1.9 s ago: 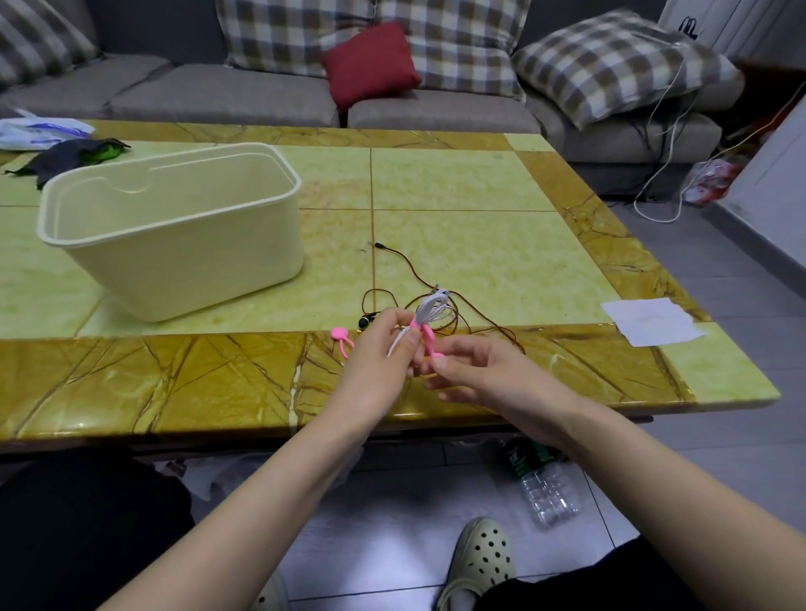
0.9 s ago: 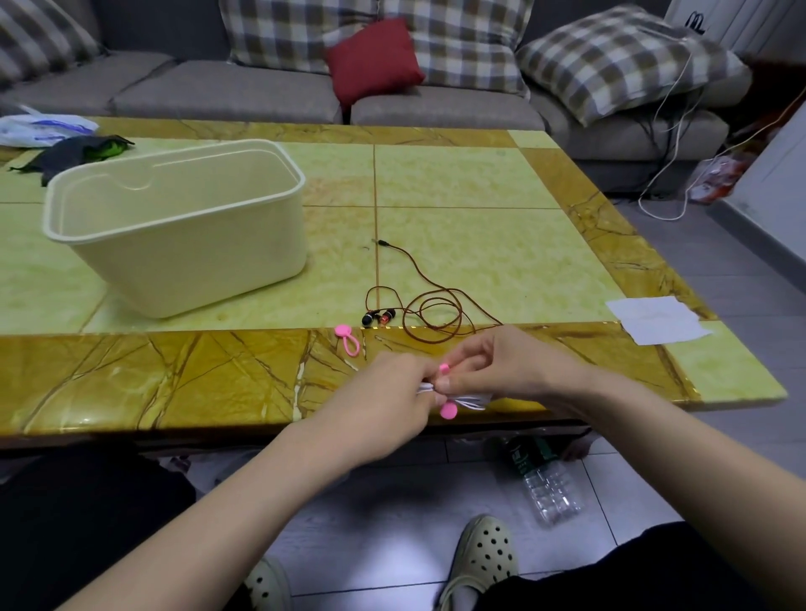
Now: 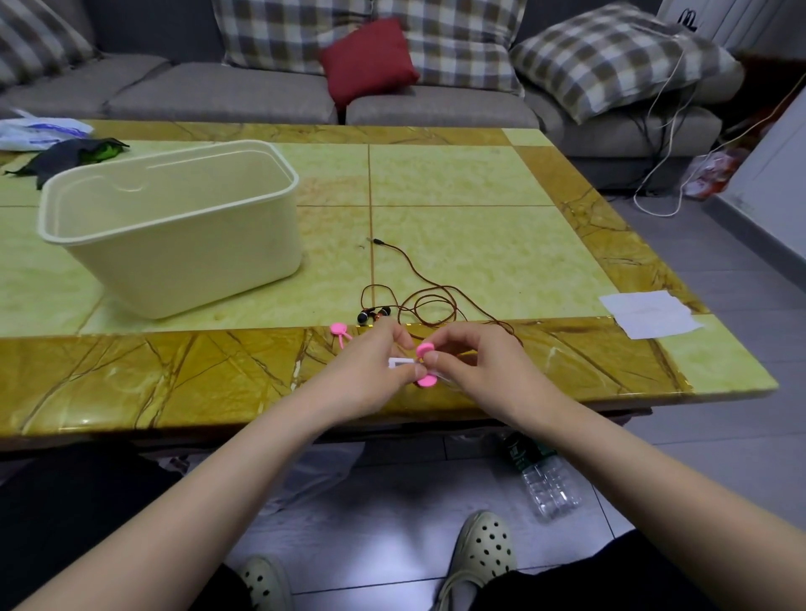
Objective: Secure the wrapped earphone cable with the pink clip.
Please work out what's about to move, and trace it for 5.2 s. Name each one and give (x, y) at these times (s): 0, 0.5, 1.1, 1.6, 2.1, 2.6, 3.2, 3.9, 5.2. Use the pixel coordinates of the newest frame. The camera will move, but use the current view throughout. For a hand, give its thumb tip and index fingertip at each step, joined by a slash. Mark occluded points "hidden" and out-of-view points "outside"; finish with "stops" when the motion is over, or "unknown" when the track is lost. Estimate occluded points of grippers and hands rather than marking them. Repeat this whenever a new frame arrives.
white earphone cable: (408, 364) (399, 382) (396, 376) (399, 369) (411, 365) (420, 360) (401, 358) (405, 352) (407, 347)
pink cable clip: (426, 364) (419, 360) (412, 354) (409, 354) (415, 350) (419, 354) (413, 336) (413, 333) (408, 340)
left hand: (430, 365)/(413, 349) (424, 364)/(431, 368) (419, 362)/(418, 376) (418, 369)/(419, 373) (426, 363)/(415, 361) (429, 361)/(418, 359) (425, 341)/(417, 347) (413, 325)/(424, 344) (410, 318)/(415, 336)
right hand: (418, 354)/(415, 354) (420, 348)/(416, 353) (419, 344)/(409, 345) (406, 354)/(409, 355) (409, 343)/(428, 369) (417, 355)/(427, 363) (420, 344)/(424, 338) (411, 340)/(415, 336) (415, 325)/(426, 338)

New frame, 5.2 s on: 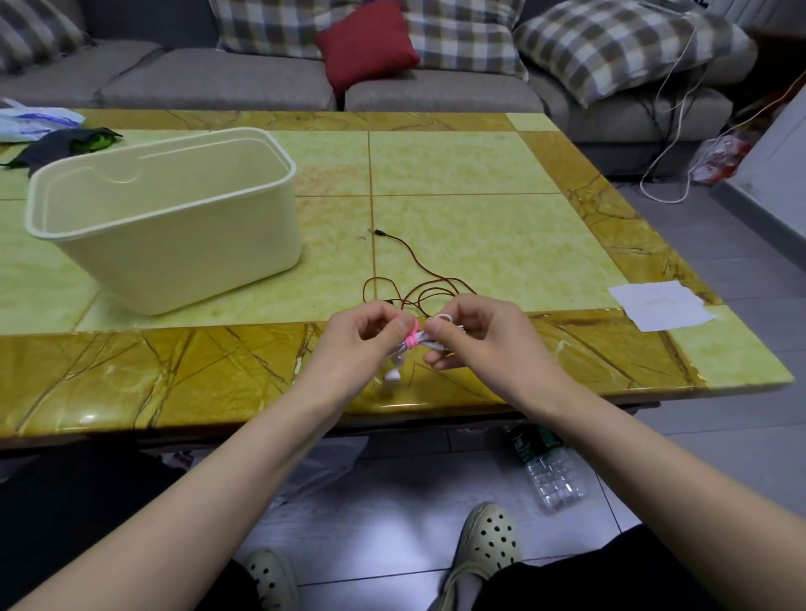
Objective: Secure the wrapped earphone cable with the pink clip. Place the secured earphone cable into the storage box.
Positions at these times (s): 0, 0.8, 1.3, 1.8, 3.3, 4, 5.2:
white earphone cable: (411, 344) (404, 345) (370, 250) (239, 116) hidden hidden hidden
pink cable clip: (412, 336) (396, 333) (376, 238) (245, 105) hidden hidden hidden
red earphone cable: (431, 291) (431, 291) (431, 291) (431, 291) (431, 291) (450, 314) (460, 274)
left hand: (414, 314)/(419, 332) (406, 337)/(414, 340) (292, 214)/(295, 191) (194, 186)/(211, 183) (364, 322)/(369, 305) (476, 359)/(467, 362) (413, 235)/(426, 260)
right hand: (419, 321)/(431, 335) (416, 343)/(406, 317) (390, 243)/(392, 260) (251, 107)/(272, 141) (452, 296)/(452, 272) (477, 344)/(474, 342) (561, 233)/(554, 262)

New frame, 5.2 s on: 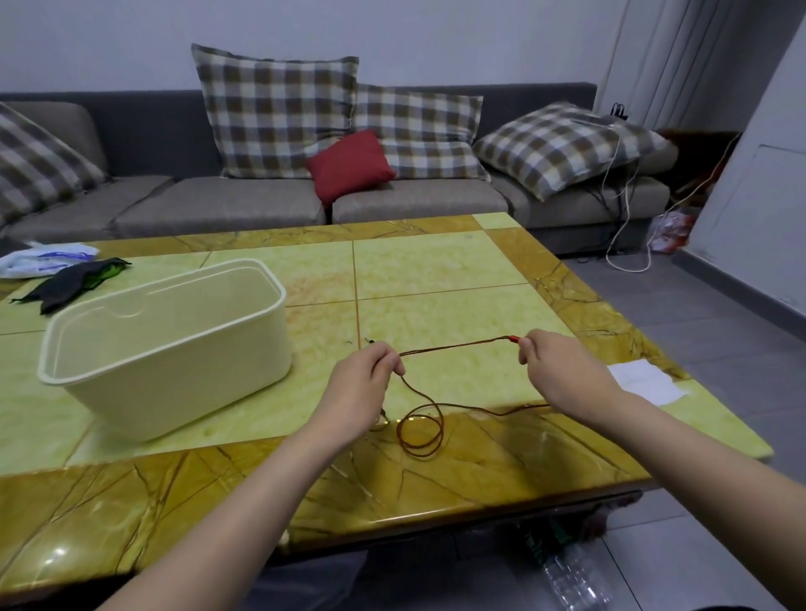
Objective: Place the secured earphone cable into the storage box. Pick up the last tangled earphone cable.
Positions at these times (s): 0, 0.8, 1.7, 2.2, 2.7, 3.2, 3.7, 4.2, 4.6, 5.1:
red earphone cable: (435, 382) (427, 374) (397, 390) (412, 409) (392, 378) (409, 415) (399, 392) (369, 366) (397, 407) (392, 375)
left hand: (390, 348)/(404, 370) (404, 325)/(412, 357) (377, 323)/(406, 334) (407, 373)/(439, 378) (354, 317)/(382, 302) (394, 371)/(413, 387) (385, 356)/(419, 343) (357, 316)/(383, 304) (405, 384)/(425, 401) (379, 333)/(412, 320)
right hand: (522, 333)/(522, 357) (482, 308)/(470, 328) (424, 382)/(417, 395) (436, 350)/(433, 372) (419, 382)/(393, 394) (410, 399)/(407, 426) (421, 384)/(425, 414) (404, 414)/(398, 440) (410, 377)/(407, 402) (419, 368)/(420, 401)

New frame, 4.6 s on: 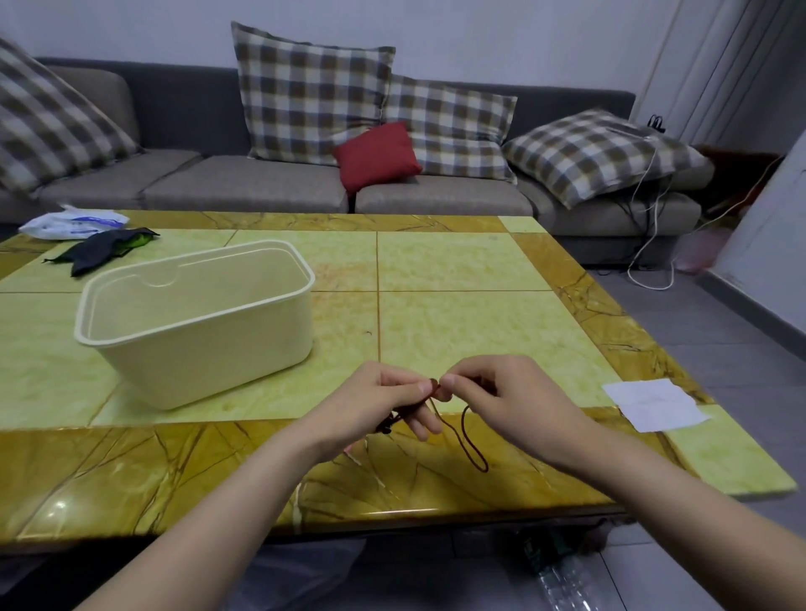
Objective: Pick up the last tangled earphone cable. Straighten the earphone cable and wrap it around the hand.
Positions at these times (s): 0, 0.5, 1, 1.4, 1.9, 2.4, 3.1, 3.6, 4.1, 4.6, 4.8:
red earphone cable: (423, 402) (423, 369) (380, 359) (405, 396) (426, 368) (411, 378) (429, 428) (428, 465) (404, 440) (368, 443) (357, 432)
left hand: (433, 380)/(451, 399) (420, 327)/(450, 316) (395, 312)/(419, 331) (428, 364)/(452, 379) (416, 314)/(447, 308) (425, 334)/(449, 335) (447, 399)/(441, 433) (445, 410)/(445, 440) (405, 406)/(419, 434) (373, 405)/(385, 423) (359, 393)/(381, 396)
right hand: (440, 373)/(434, 398) (447, 365)/(445, 398) (424, 401)/(421, 430) (455, 343)/(445, 374) (460, 393)/(463, 424) (434, 409)/(422, 418) (435, 420)/(425, 383) (437, 418)/(459, 438) (416, 409)/(413, 404) (382, 415)/(390, 428) (383, 403)/(384, 416)

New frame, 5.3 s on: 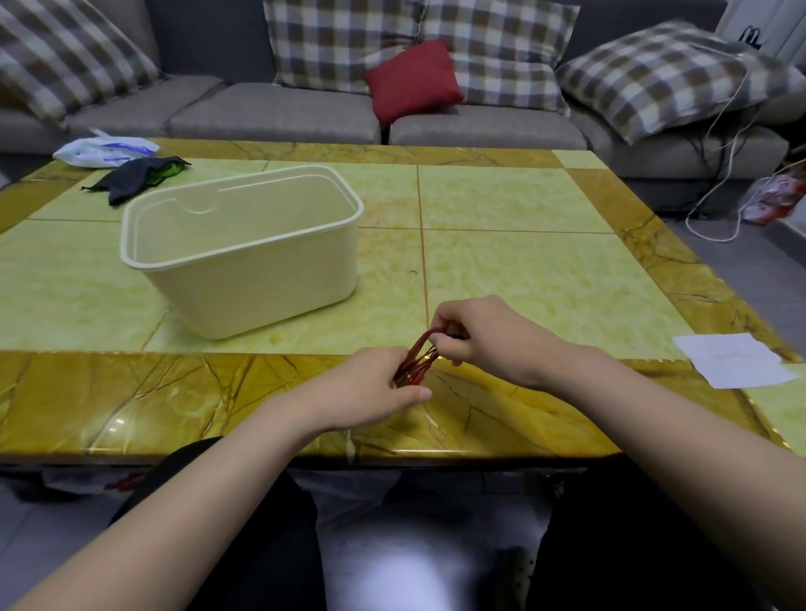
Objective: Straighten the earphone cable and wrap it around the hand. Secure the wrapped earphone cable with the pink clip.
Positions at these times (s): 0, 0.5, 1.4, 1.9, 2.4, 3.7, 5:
red earphone cable: (417, 360) (381, 326) (373, 329) (381, 330) (378, 316) (405, 359) (409, 327)
pink cable clip: (400, 372) (400, 372) (395, 356) (398, 352) (391, 335) hidden (405, 330)
left hand: (434, 383)/(418, 384) (381, 333)/(385, 354) (385, 329)/(393, 353) (395, 335)/(395, 363) (384, 318)/(403, 331) (400, 361)/(403, 349) (392, 327)/(403, 345)
right hand: (429, 336)/(433, 343) (418, 329)/(414, 334) (393, 354)/(387, 341) (397, 353)/(392, 344) (383, 357)/(382, 351) (411, 339)/(415, 377) (406, 342)/(399, 335)

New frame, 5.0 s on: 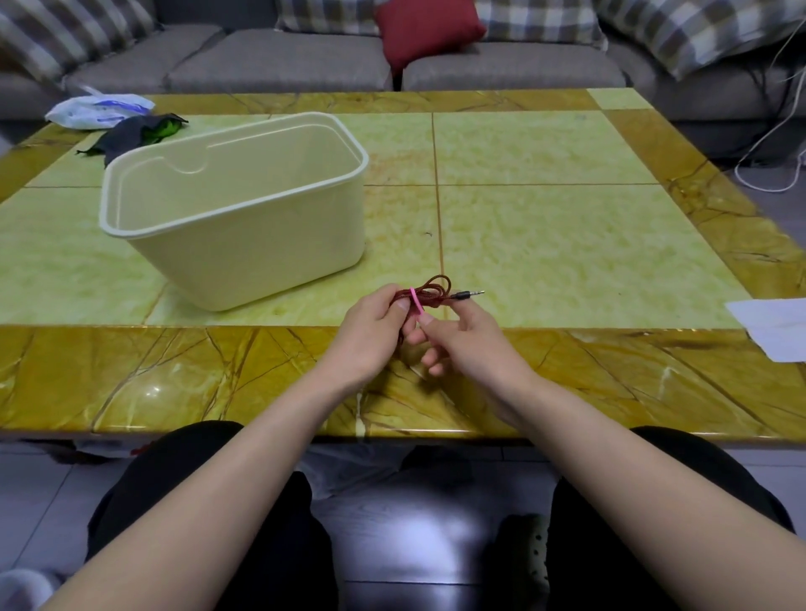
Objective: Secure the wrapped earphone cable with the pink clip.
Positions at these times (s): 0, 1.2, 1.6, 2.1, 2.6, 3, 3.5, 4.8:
red earphone cable: (422, 296) (425, 305) (442, 316) (425, 298) (418, 301) (459, 367) (418, 330) (422, 329)
pink cable clip: (416, 301) (415, 327) (426, 350) (420, 331) (410, 331) (445, 350) (422, 336) (427, 331)
left hand: (403, 296)/(415, 317) (405, 305)/(414, 327) (422, 322)/(430, 347) (411, 304)/(427, 328) (401, 299)/(408, 333) (449, 360)/(429, 387) (422, 321)/(428, 335) (422, 308)/(432, 334)
right hand: (418, 313)/(410, 305) (418, 330)/(423, 320) (424, 317)/(428, 321) (402, 353)/(417, 332) (425, 338)/(418, 337) (447, 338)/(445, 334) (428, 321)/(424, 313) (427, 332)/(423, 320)

